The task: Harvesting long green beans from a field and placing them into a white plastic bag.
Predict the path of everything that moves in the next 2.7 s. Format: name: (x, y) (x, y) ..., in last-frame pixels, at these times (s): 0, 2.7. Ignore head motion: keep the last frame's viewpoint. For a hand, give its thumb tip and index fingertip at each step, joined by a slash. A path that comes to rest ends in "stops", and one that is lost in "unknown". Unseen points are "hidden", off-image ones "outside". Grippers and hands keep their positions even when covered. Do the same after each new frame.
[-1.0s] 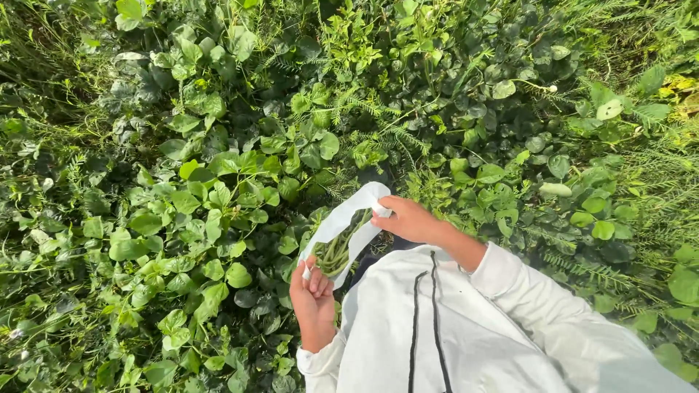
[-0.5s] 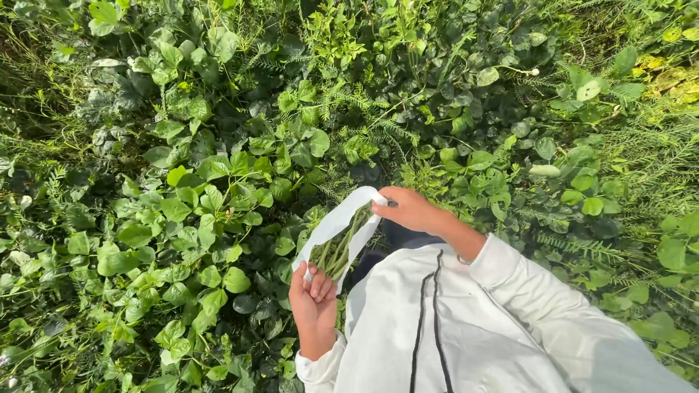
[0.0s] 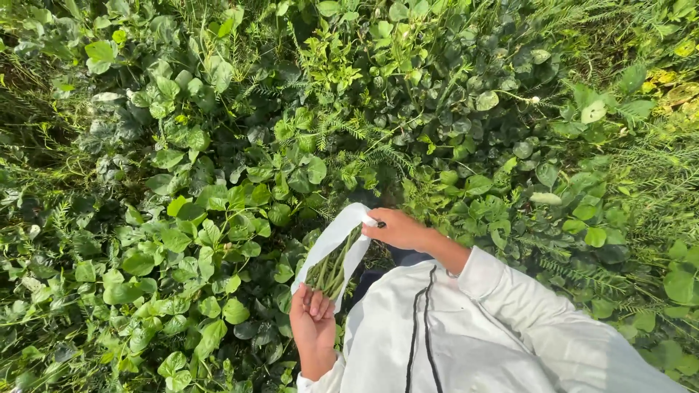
right hand: (364, 230)/(364, 223) (477, 112)/(481, 95)

